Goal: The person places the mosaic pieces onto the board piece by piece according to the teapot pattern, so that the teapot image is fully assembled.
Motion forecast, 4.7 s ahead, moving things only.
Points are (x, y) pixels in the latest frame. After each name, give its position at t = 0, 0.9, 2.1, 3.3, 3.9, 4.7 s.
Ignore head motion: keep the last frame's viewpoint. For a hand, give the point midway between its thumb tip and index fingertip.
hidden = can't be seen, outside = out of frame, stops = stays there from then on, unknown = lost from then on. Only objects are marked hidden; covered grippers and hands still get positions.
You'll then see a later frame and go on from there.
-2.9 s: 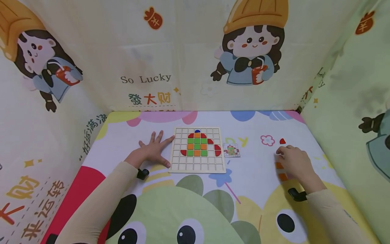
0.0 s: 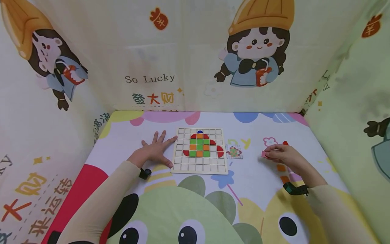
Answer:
red quarter-circle mosaic piece: (265, 155) (242, 148) (213, 147) (186, 146) stops
right hand: (267, 153) (243, 147) (214, 146) (185, 145) (185, 147) (189, 145)

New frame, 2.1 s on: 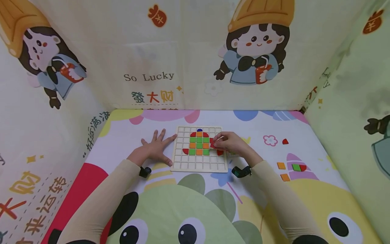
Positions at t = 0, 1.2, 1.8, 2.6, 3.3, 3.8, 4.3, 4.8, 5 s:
red quarter-circle mosaic piece: (213, 145) (186, 145) stops
right hand: (213, 144) (185, 144) (185, 145) (188, 143) (209, 137) (230, 135) (249, 135) (268, 136) (275, 139)

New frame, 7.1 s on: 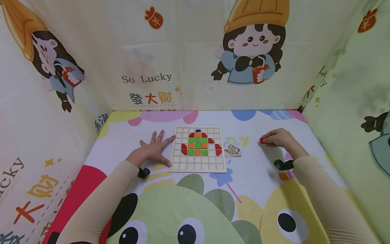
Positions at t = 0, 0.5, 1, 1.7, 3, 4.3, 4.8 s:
red quarter-circle mosaic piece: (262, 140) (251, 139) (239, 139) (229, 141) (195, 144) (178, 147) (178, 146)
right hand: (264, 140) (253, 139) (241, 139) (230, 139) (195, 141) (176, 144) (177, 145)

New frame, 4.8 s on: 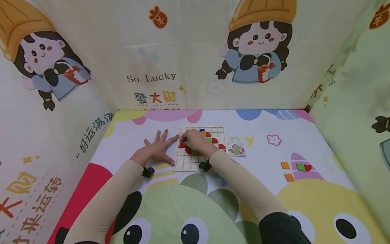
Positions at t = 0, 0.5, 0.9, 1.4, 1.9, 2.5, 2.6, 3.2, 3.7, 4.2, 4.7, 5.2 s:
orange square mosaic piece: (289, 178) (289, 178) (289, 178) (289, 178) (289, 178) (290, 179) (290, 179) (290, 180) (281, 177) (269, 174) (255, 165) (228, 159)
right hand: (181, 144) (183, 144) (189, 147) (206, 149) (229, 159) (271, 171) (277, 174) (288, 184) (280, 183) (268, 179) (253, 169) (227, 162)

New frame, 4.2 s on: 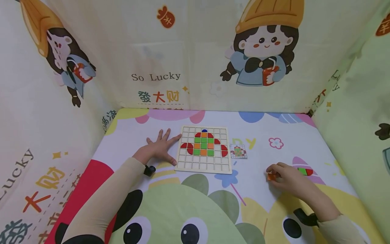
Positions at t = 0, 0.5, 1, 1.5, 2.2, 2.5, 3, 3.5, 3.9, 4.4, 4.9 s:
orange square mosaic piece: (271, 177) (257, 168) (231, 161) (211, 160) (195, 159) stops
right hand: (270, 182) (256, 171) (229, 163) (210, 162) (193, 162) (194, 163) (194, 163) (196, 163) (202, 161) (218, 162) (242, 164)

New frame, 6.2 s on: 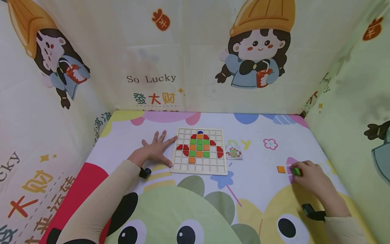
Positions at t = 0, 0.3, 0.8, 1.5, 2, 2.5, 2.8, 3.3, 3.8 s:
green square mosaic piece: (296, 171) (295, 172) (290, 169) (268, 163) (247, 160) (226, 157) (219, 157) (205, 158) (203, 159)
right hand: (296, 174) (293, 174) (286, 172) (264, 166) (245, 163) (225, 160) (215, 158) (202, 160) (198, 162)

